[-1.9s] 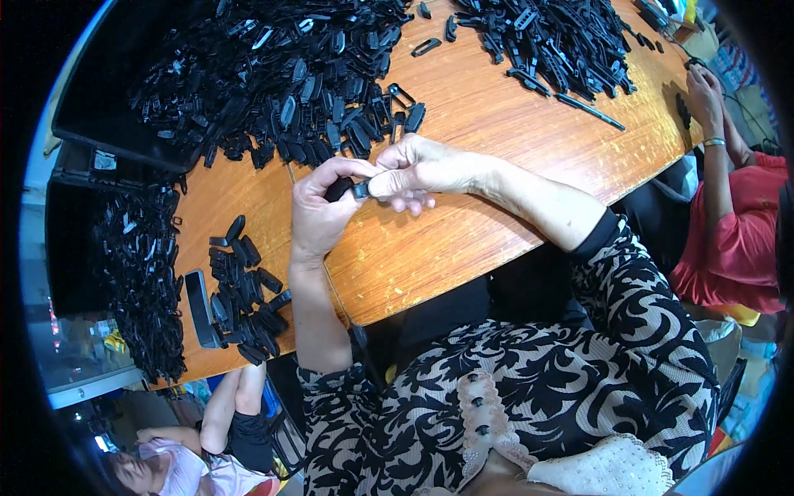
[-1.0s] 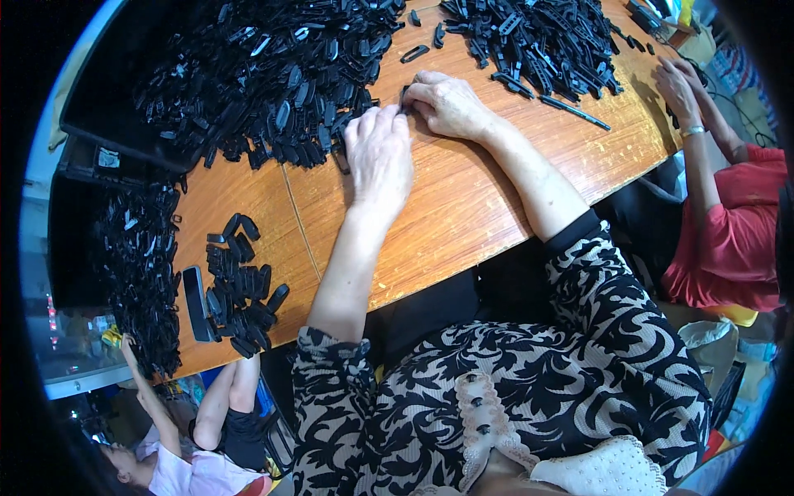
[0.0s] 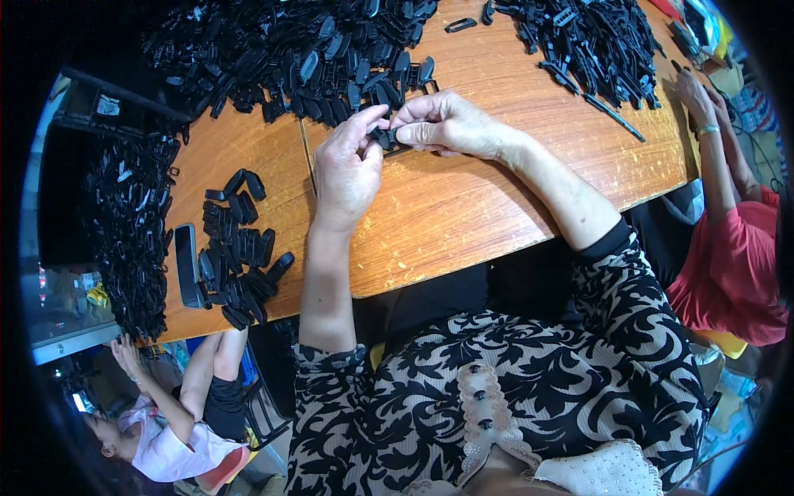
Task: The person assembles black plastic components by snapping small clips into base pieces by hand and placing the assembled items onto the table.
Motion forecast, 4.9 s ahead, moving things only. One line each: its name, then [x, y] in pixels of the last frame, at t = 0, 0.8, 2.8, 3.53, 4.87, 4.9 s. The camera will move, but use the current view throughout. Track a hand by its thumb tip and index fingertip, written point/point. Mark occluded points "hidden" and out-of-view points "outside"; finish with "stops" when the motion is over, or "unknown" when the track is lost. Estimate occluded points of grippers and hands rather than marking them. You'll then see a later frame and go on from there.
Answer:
black plastic base piece: [381, 136] [383, 145] [275, 139] hidden hidden hidden
black plastic base piece: hidden hidden hidden [316, 134] [376, 163] [376, 160]
black plastic loop clip: hidden hidden hidden [390, 140] [391, 160] [390, 158]
left hand: [376, 142]/[382, 106] [369, 148]/[379, 130] [268, 119]/[278, 109] [323, 133]/[314, 121] [381, 156]/[392, 142] [380, 157]/[391, 143]
right hand: [396, 132]/[399, 139] [399, 115]/[406, 120] [433, 103]/[443, 86] [409, 129]/[405, 131] [393, 157]/[416, 162] [392, 157]/[416, 162]

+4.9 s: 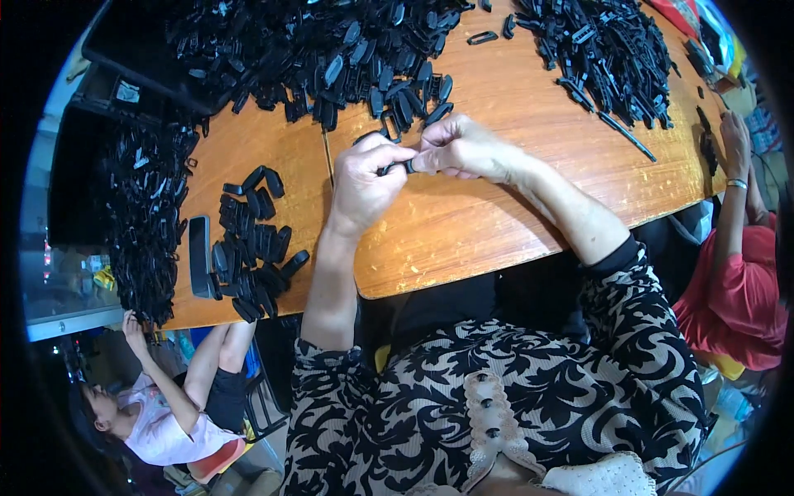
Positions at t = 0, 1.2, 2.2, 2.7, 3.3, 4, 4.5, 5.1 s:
black plastic base piece: [367, 136] [367, 136] [398, 143] [411, 152] [406, 145] [401, 137] [355, 136] [360, 185]
black plastic loop clip: hidden hidden [415, 130] [418, 146] hidden hidden hidden hidden
left hand: [399, 164]/[411, 151] [306, 185]/[295, 158] [398, 152]/[406, 127] [398, 156]/[410, 137] [400, 156]/[410, 135] [409, 156]/[406, 122] [352, 93]/[354, 93] [361, 138]/[355, 127]
right hand: [411, 164]/[434, 170] [440, 122]/[429, 105] [420, 129]/[421, 142] [418, 145]/[426, 159] [406, 161]/[424, 170] [409, 139]/[425, 161] [448, 109]/[446, 93] [408, 170]/[412, 162]

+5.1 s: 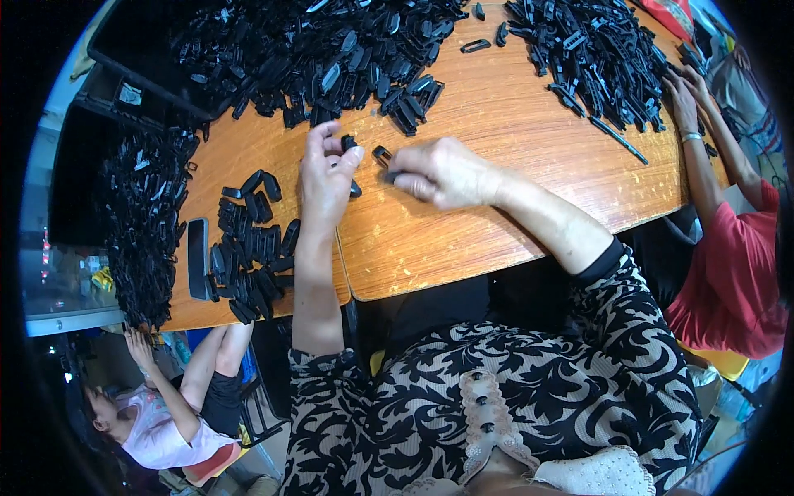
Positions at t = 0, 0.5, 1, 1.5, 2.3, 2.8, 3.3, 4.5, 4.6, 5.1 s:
black plastic base piece: [355, 188] [378, 192] [380, 196] [382, 200] hidden hidden hidden hidden hidden hidden
black plastic base piece: [349, 145] [393, 152] [399, 158] [398, 163] hidden hidden hidden hidden hidden hidden
black plastic loop clip: [383, 157] [404, 146] hidden hidden hidden hidden hidden hidden hidden hidden
black plastic base piece: hidden hidden hidden hidden [408, 114] [407, 118] [394, 151] [404, 153] [407, 158] [390, 160]
black plastic loop clip: hidden hidden hidden hidden hidden [442, 107] [416, 130] [411, 149] hidden hidden
left hand: [357, 144]/[351, 133] [398, 167]/[397, 142] [405, 169]/[406, 146] [412, 174]/[412, 145] [265, 231]/[248, 220] [403, 126]/[405, 102] [401, 160]/[396, 140] [412, 166]/[410, 142] [411, 168]/[411, 145] [397, 173]/[398, 143]
right hand: [401, 175]/[405, 167] [404, 145]/[412, 156] [403, 154]/[425, 164] [407, 162]/[415, 181] [444, 113]/[442, 103] [438, 114]/[448, 102] [414, 140]/[433, 143] [410, 148]/[424, 148] [413, 153]/[425, 151] [400, 160]/[408, 169]

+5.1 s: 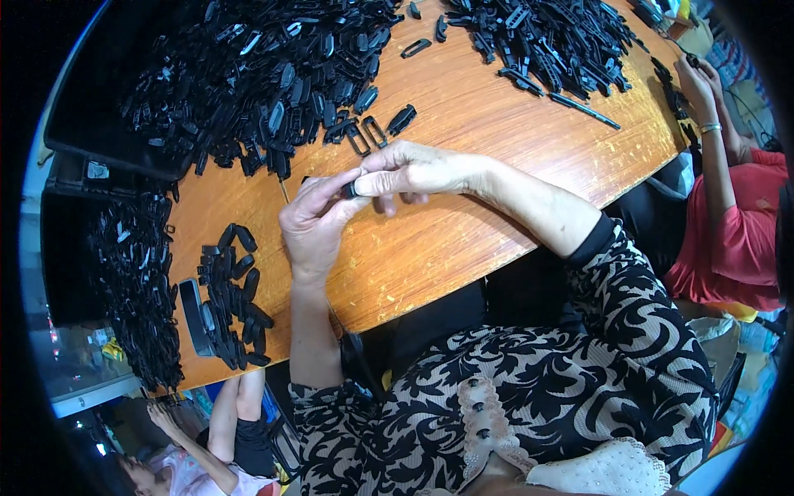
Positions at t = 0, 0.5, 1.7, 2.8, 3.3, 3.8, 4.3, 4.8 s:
black plastic base piece: [350, 190] [292, 178] [341, 189] [335, 201] [291, 210] hidden hidden hidden
black plastic base piece: hidden hidden [361, 170] [358, 179] [286, 168] [306, 168] [313, 176] [320, 183]
black plastic loop clip: [401, 120] [399, 123] [380, 145] hidden hidden hidden hidden hidden
black plastic base piece: [365, 99] [365, 99] [365, 99] [365, 99] [365, 99] [365, 99] [351, 117] [338, 168]
black plastic loop clip: [304, 192] [304, 192] [304, 192] [304, 192] [304, 192] [336, 173] [364, 157] [360, 146]
left hand: [361, 201]/[354, 171] [274, 174]/[283, 156] [372, 179]/[366, 164] [372, 190]/[363, 167] [265, 169]/[275, 152] [324, 147]/[323, 131] [344, 126]/[340, 114] [345, 172]/[338, 162]
right hand: [357, 190]/[370, 195] [414, 115]/[401, 95] [395, 147]/[389, 133] [365, 172]/[375, 171] [353, 185]/[333, 158] [376, 190]/[361, 174] [387, 185]/[374, 183] [371, 152]/[373, 141]

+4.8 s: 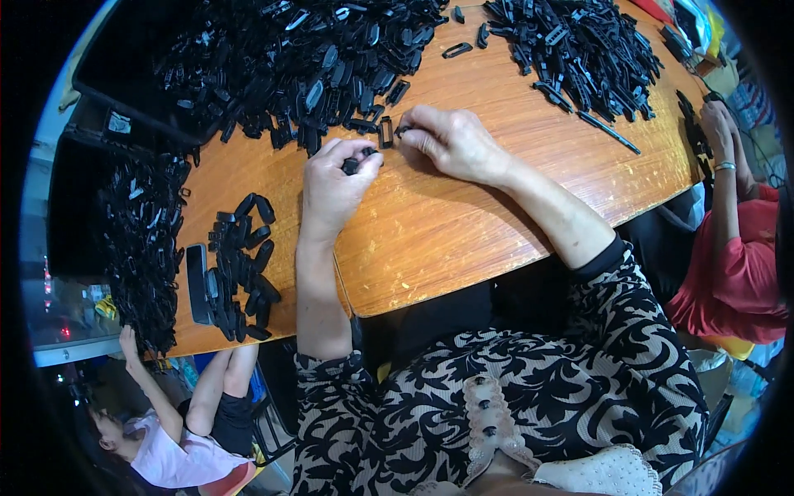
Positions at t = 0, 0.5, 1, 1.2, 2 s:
black plastic base piece: [350, 165] [369, 169] [376, 171] [371, 169] hidden
black plastic base piece: [370, 153] [391, 157] [395, 160] [394, 158] hidden
black plastic loop clip: [403, 130] [401, 155] hidden hidden hidden
left hand: [376, 158]/[371, 147] [398, 171]/[391, 151] [402, 169]/[399, 151] [409, 170]/[402, 149] [271, 243]/[261, 234]
right hand: [405, 141]/[407, 132] [397, 152]/[407, 164] [397, 159]/[414, 167] [401, 149]/[414, 162] [396, 152]/[394, 128]

